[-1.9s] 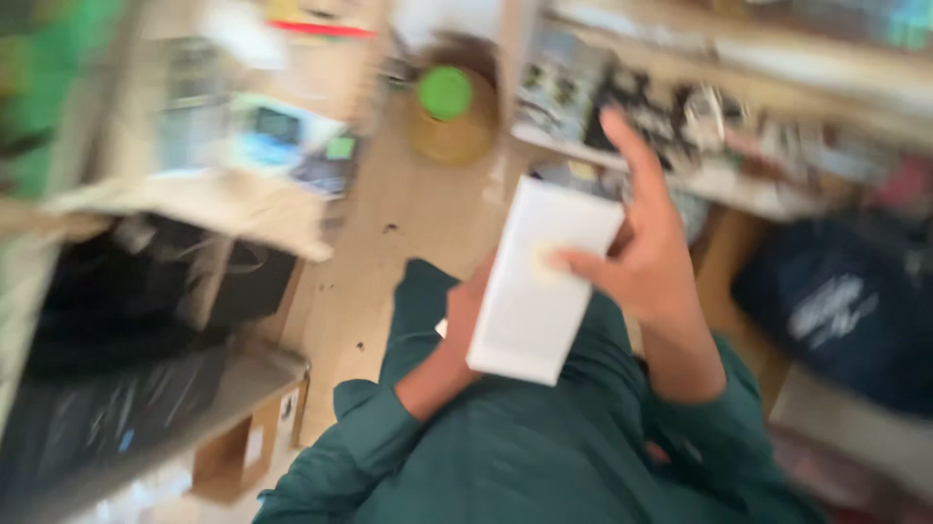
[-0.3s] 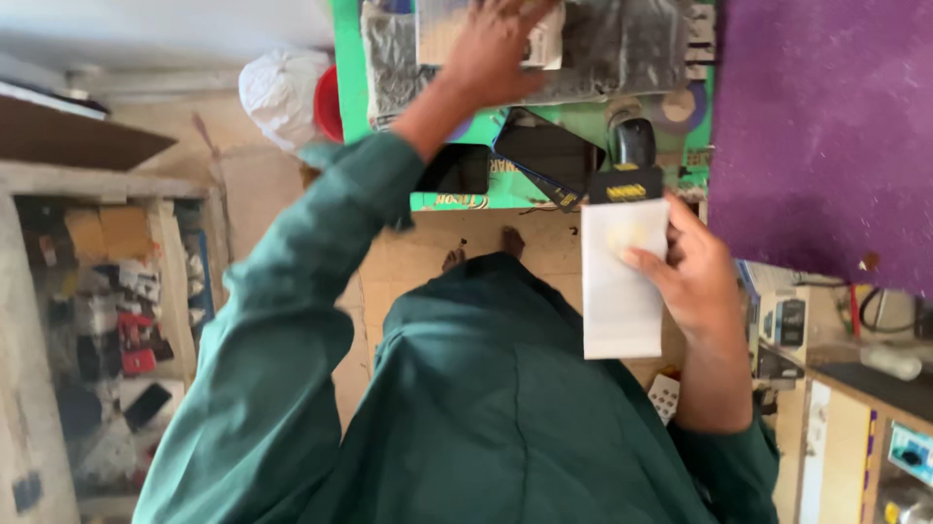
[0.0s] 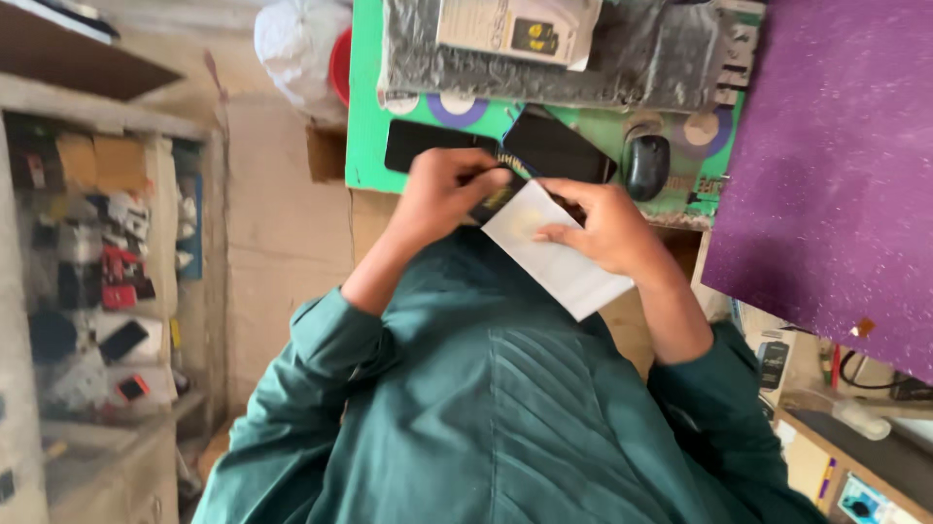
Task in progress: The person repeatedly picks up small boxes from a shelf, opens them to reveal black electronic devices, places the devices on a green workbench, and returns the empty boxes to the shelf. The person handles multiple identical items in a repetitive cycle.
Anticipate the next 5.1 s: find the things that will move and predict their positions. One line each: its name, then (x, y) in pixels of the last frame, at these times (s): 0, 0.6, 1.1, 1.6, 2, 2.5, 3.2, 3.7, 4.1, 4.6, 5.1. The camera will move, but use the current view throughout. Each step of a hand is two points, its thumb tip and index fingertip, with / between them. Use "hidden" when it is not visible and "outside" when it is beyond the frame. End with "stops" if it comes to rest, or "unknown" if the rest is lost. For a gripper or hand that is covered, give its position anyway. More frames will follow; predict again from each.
white paper sleeve: (560, 250) (682, 70) (684, 99) (684, 99) (684, 99) (684, 99) (684, 99) (684, 99) (684, 99) (697, 51) (522, 186)
black and yellow screen protector: (500, 196) (447, 170) (448, 169) (453, 172) (451, 170) (449, 171) (448, 167) (436, 178) (482, 183) (462, 210) (495, 180)
left hand: (505, 177)/(499, 177) (400, 153)/(397, 147) (395, 156)/(390, 142) (393, 160)/(388, 144) (392, 158)/(388, 147) (387, 160)/(385, 145) (388, 157)/(385, 143) (381, 154)/(377, 141) (469, 165)/(473, 153) (459, 172)/(482, 168) (504, 153)/(514, 158)
right hand: (538, 237)/(537, 191) (707, 48)/(726, 20) (491, 208)/(502, 183) (491, 209)/(501, 191) (491, 207)/(500, 193) (491, 209)/(500, 194) (491, 206)/(498, 190) (483, 207)/(513, 175) (529, 202)/(531, 181) (708, 87)/(732, 63) (549, 175)/(551, 157)

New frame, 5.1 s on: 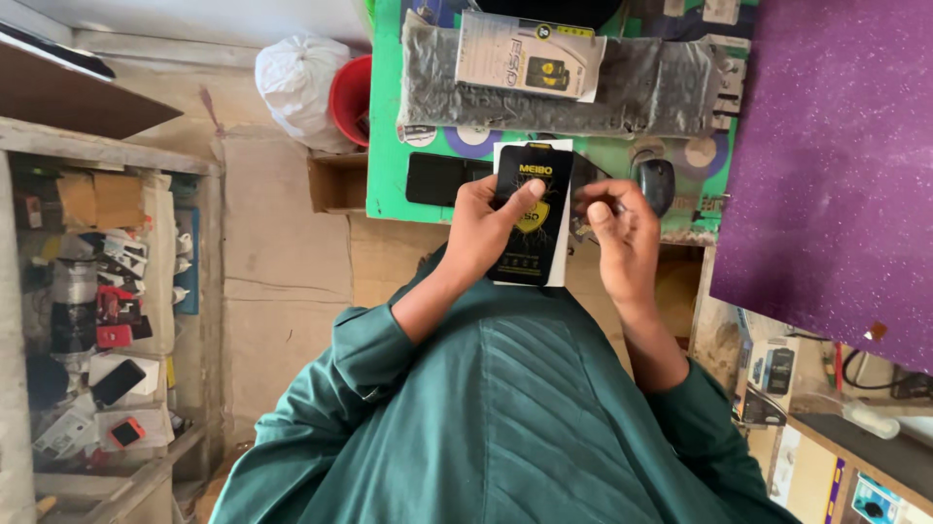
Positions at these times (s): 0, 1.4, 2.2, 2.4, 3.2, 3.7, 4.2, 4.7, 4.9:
white paper sleeve: (560, 218) (495, 239) (386, 279) (398, 275) (662, 193) (736, 125) (621, 202) hidden hidden
black and yellow screen protector: (528, 213) (554, 92) (358, 186) hidden hidden hidden hidden hidden hidden
silver ESD screen protector box: (529, 57) (529, 57) (529, 57) (529, 57) (527, 49) (539, 144) (473, 220) (586, 393) (604, 476)
left hand: (537, 188)/(544, 191) (499, 223)/(498, 216) (377, 241)/(391, 223) (380, 230)/(393, 220) (552, 95)/outside (540, 190)/(548, 87) (502, 257)/(476, 159) (613, 418)/(605, 303) (657, 483)/(648, 399)
right hand: (581, 207)/(580, 190) (594, 57)/(634, 3) (391, 227)/(356, 157) (397, 240)/(381, 198) (711, 185)/(734, 168) (788, 155)/(864, 140) (675, 207)/(728, 187) (658, 369)/(693, 338) (692, 423)/(679, 399)

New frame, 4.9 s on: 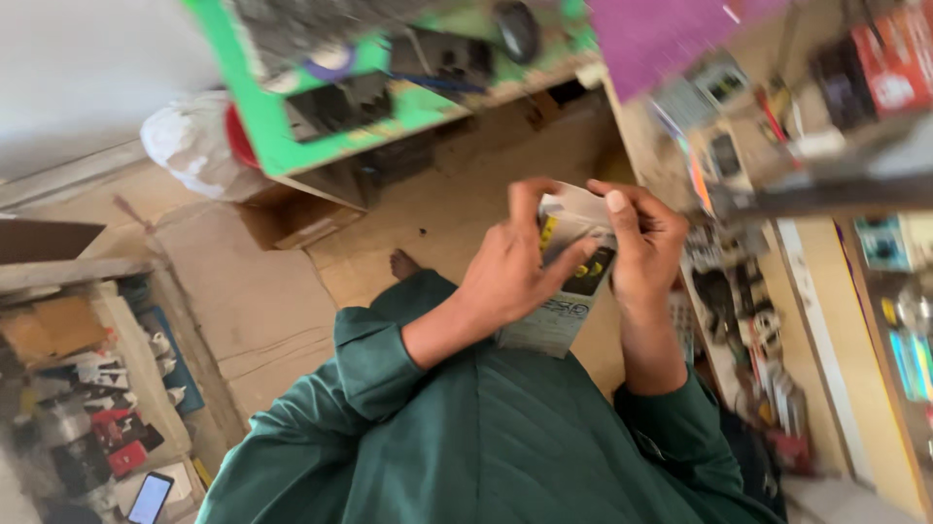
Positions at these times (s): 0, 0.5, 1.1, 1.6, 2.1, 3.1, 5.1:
silver ESD screen protector box: (560, 274) (731, 426) (766, 466) (697, 356) (750, 327) (788, 334) hidden
left hand: (596, 243)/(556, 179) (763, 368)/(762, 357) (819, 413)/(822, 416) (731, 310)/(746, 282) (673, 336)/(668, 312) (818, 331)/(796, 323) (610, 340)/(603, 333)
right hand: (613, 192)/(600, 186) (792, 376)/(770, 363) (821, 438)/(810, 438) (668, 386)/(683, 354) (751, 353)/(733, 344) (774, 349)/(789, 328) unknown

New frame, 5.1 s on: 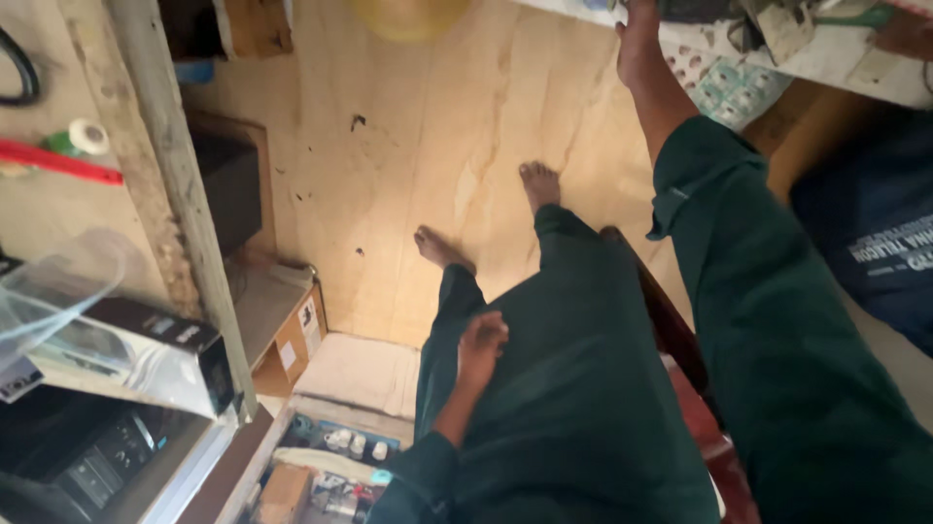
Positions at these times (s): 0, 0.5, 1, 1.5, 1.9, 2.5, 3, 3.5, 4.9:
black and gold screen protector box: (124, 346) (124, 346) (124, 346) (124, 346) (118, 352) outside outside outside outside
left hand: (511, 318)/(508, 299) (514, 323)/(511, 308) (536, 333)/(535, 304) (407, 409)/(406, 383) (303, 415)/(303, 386) (115, 512)/(128, 458) outside outside outside

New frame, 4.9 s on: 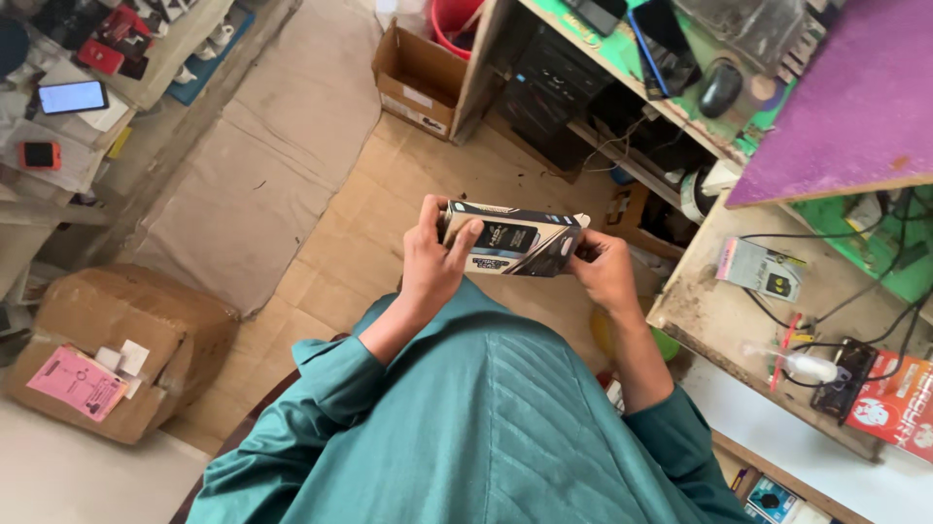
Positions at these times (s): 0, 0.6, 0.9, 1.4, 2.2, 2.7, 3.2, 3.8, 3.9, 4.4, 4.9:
black and gold screen protector box: (510, 240) (606, 285) (613, 290) (605, 298) (629, 320) (616, 306) (623, 296) (731, 302) (740, 305) (754, 298) (754, 298)
white paper sleeve: hidden (679, 290) (729, 303) (732, 366) (702, 332) (688, 317) (867, 371) (779, 416) (762, 411) (726, 391) (618, 317)
left hand: (477, 219)/(457, 210) (559, 256)/(550, 262) (563, 258)/(559, 266) (546, 260)/(554, 268) (585, 284)/(569, 282) (564, 269)/(564, 275) (579, 267)/(599, 285) (697, 328)/(687, 312) (714, 324)/(701, 310) (718, 326)/(709, 315) (620, 298)/(619, 297)
right hand: (560, 253)/(561, 249) (664, 297)/(670, 285) (769, 308)/(776, 304) (728, 353)/(731, 348) (645, 322)/(653, 320) (710, 317)/(711, 315) (847, 416)/(871, 380) (741, 436)/(760, 417) (730, 430)/(746, 413) (710, 400)/(709, 391) (614, 328)/(608, 314)

